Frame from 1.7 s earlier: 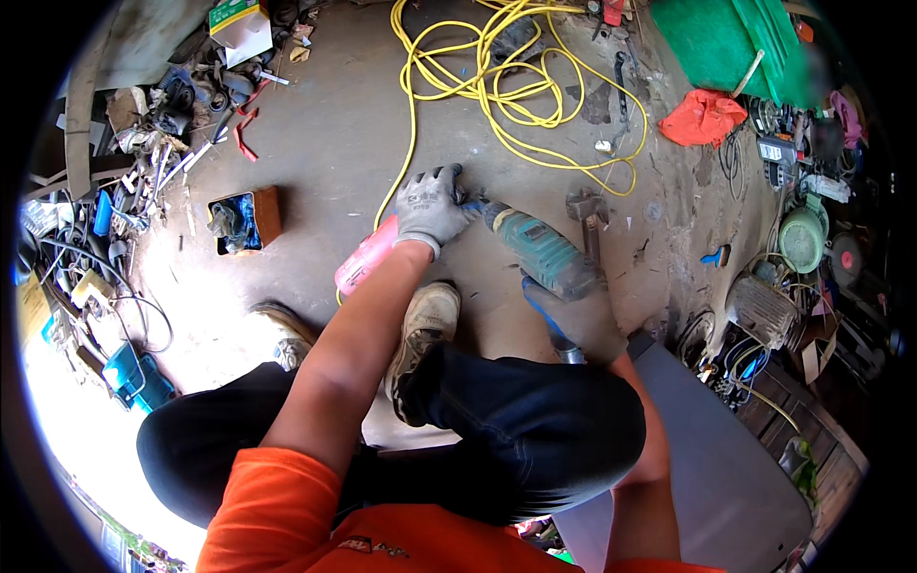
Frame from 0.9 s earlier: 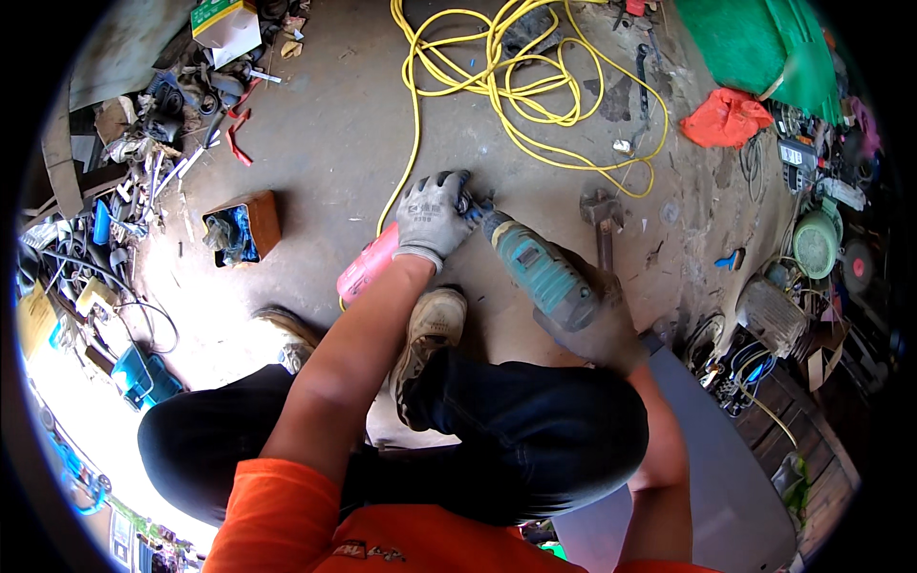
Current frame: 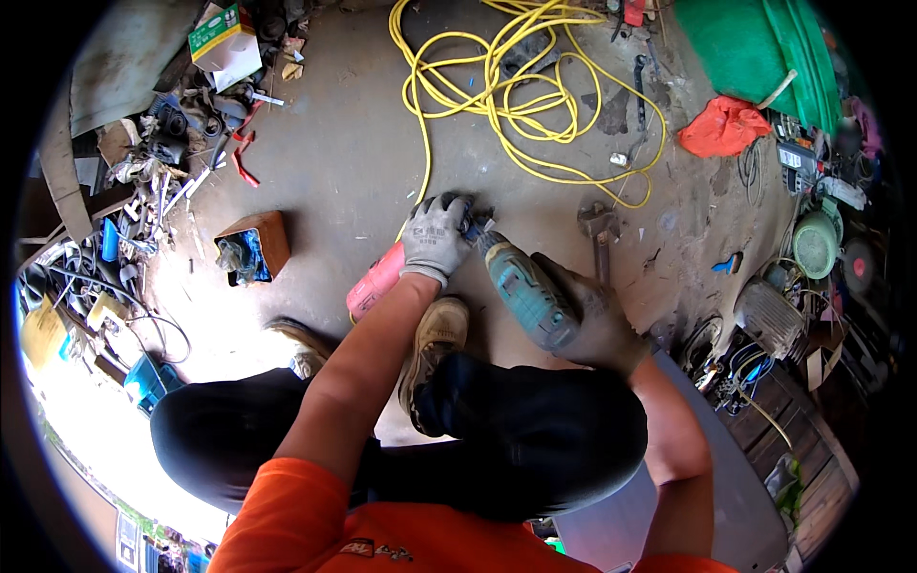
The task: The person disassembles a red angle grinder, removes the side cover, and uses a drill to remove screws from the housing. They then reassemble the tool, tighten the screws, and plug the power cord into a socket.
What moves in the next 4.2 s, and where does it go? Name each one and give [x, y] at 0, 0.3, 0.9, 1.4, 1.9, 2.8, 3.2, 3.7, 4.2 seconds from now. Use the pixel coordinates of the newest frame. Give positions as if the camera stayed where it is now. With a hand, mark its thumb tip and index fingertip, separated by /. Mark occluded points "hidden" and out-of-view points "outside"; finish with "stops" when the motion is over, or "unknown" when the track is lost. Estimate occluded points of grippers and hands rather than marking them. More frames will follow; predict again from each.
teal cordless drill: [529, 292] [549, 287] [528, 293] [528, 293] [528, 293] [565, 314] [537, 282] [487, 398] [487, 398]
left hand: [483, 225]/[465, 199] [479, 233]/[455, 190] [245, 239]/[296, 192] [210, 251]/[259, 190] [232, 240]/[287, 187] [462, 236]/[423, 204] [457, 234]/[424, 202] [262, 232]/[267, 181] [346, 141]/[454, 88]
right hand: [535, 318]/[541, 257] [543, 312]/[569, 270] [634, 301]/[630, 272] [678, 309]/[662, 267] [622, 299]/[616, 273] [548, 337]/[559, 311] [534, 305]/[549, 279] [577, 292]/[597, 236] [632, 188]/[509, 119]

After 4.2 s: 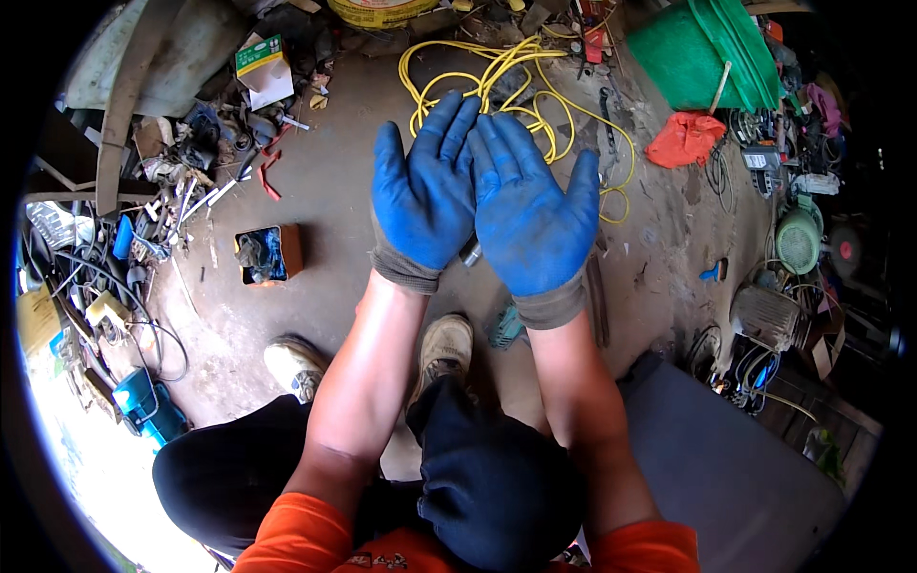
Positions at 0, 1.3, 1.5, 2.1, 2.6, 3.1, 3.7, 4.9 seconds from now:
red angle grinder: [406, 269] [406, 269] [406, 269] [406, 269] [417, 268] [415, 274] [415, 276] [422, 257]
teal cordless drill: [507, 327] [507, 327] [507, 327] [507, 327] [523, 313] [537, 292] [522, 265] [556, 297]
left hand: [386, 122]/[461, 97] [397, 210]/[452, 124] [516, 269]/[462, 130] [423, 186]/[404, 139] [462, 261]/[429, 225] [461, 254]/[435, 224] [459, 253]/[437, 224] [427, 279]/[410, 241]
right hand: [597, 151]/[501, 115] [671, 305]/[476, 164] unknown

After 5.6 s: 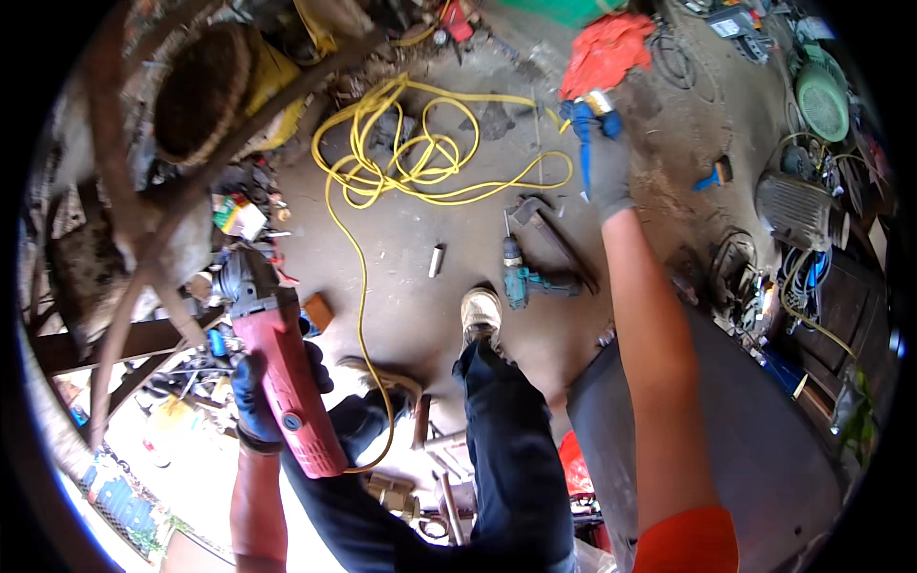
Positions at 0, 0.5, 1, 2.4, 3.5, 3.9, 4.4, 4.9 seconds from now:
red angle grinder: [278, 358] hidden hidden hidden outside outside [325, 570] outside
yellow power cord with plug: [413, 149] hidden hidden hidden [214, 176] [287, 197] [361, 452] [361, 452]

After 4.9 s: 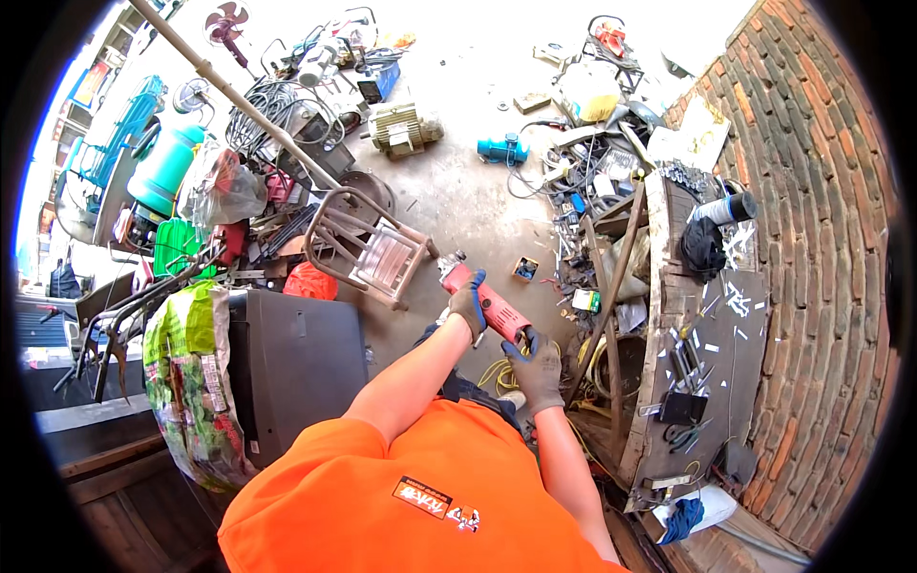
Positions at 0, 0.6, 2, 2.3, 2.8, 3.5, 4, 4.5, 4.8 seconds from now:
red angle grinder: [484, 301] [495, 294] [504, 302] [504, 290] [509, 294] [505, 297] stops
left hand: [478, 271]/[480, 280] [495, 264]/[490, 270] [511, 278]/[512, 282] [509, 277]/[513, 276] [519, 282]/[520, 276] [520, 283]/[517, 277] stops
right hand: [506, 347]/[526, 334] [515, 352]/[530, 342] [522, 360]/[541, 335] [521, 362]/[543, 335] [517, 368]/[544, 340] [510, 370]/[538, 341] stops

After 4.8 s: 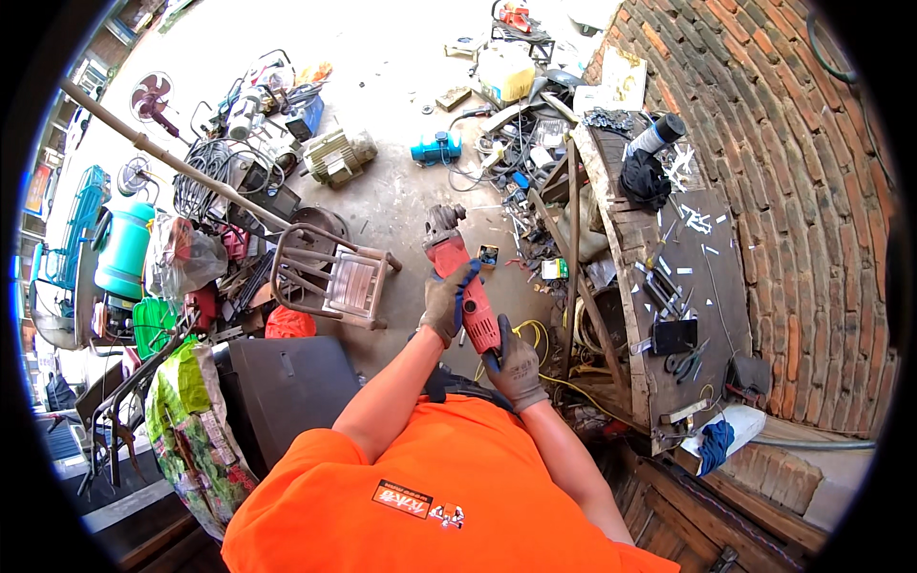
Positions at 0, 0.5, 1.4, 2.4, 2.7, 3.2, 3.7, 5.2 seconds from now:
red angle grinder: [461, 281] [460, 281] [454, 278] [455, 278] [457, 283] [457, 282] [451, 286] [396, 213]
yellow power cord with plug: [533, 338] [533, 338] [533, 338] [533, 338] [533, 338] [533, 338] [533, 338] [516, 355]
left hand: [472, 265]/[468, 262] [471, 264]/[467, 260] [456, 257]/[452, 259] [457, 258]/[451, 255] [464, 262]/[454, 258] [463, 263]/[457, 260] [447, 256]/[450, 256] [400, 184]/[408, 201]
right hand: [486, 351]/[504, 315] [486, 351]/[504, 315] [482, 349]/[500, 329] [481, 349]/[495, 334] [489, 346]/[510, 316] [481, 351]/[503, 315] [476, 353]/[496, 324] [693, 499]/[694, 500]

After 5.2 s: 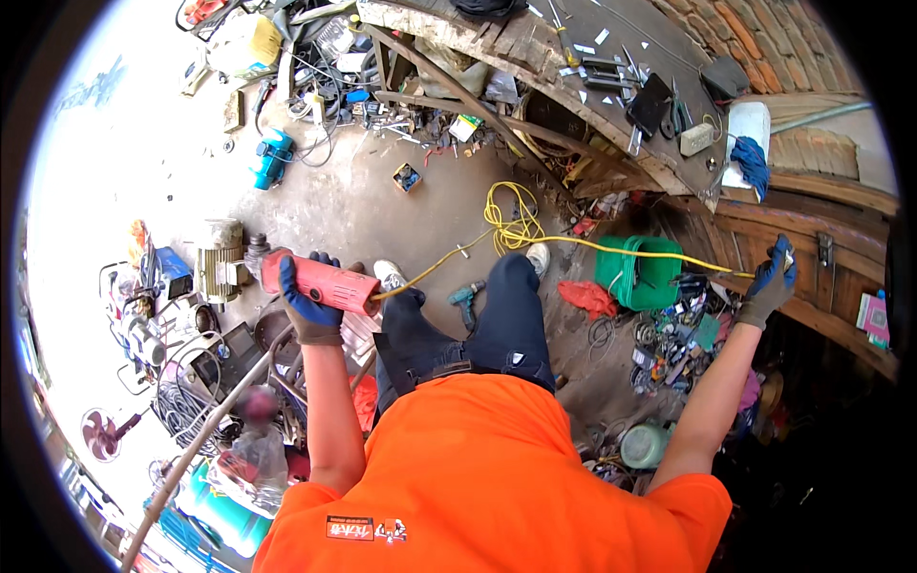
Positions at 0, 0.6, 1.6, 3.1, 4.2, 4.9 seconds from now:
red angle grinder: [312, 281] [228, 268] [115, 335] [171, 338] [271, 256] [274, 281]
yellow power cord with plug: [516, 226] [428, 230] [300, 197] [287, 222] [319, 241] [301, 270]
left hand: [284, 260]/[306, 258] [178, 250]/[215, 220] [91, 335]/[101, 311] [154, 344]/[166, 333] [271, 246]/[270, 248] [278, 286]/[274, 291]
right hand: [780, 240]/[780, 237] [484, 277]/[504, 221] [223, 150]/[231, 165] [260, 167]/[273, 168] [302, 210]/[315, 190] [290, 260]/[301, 252]

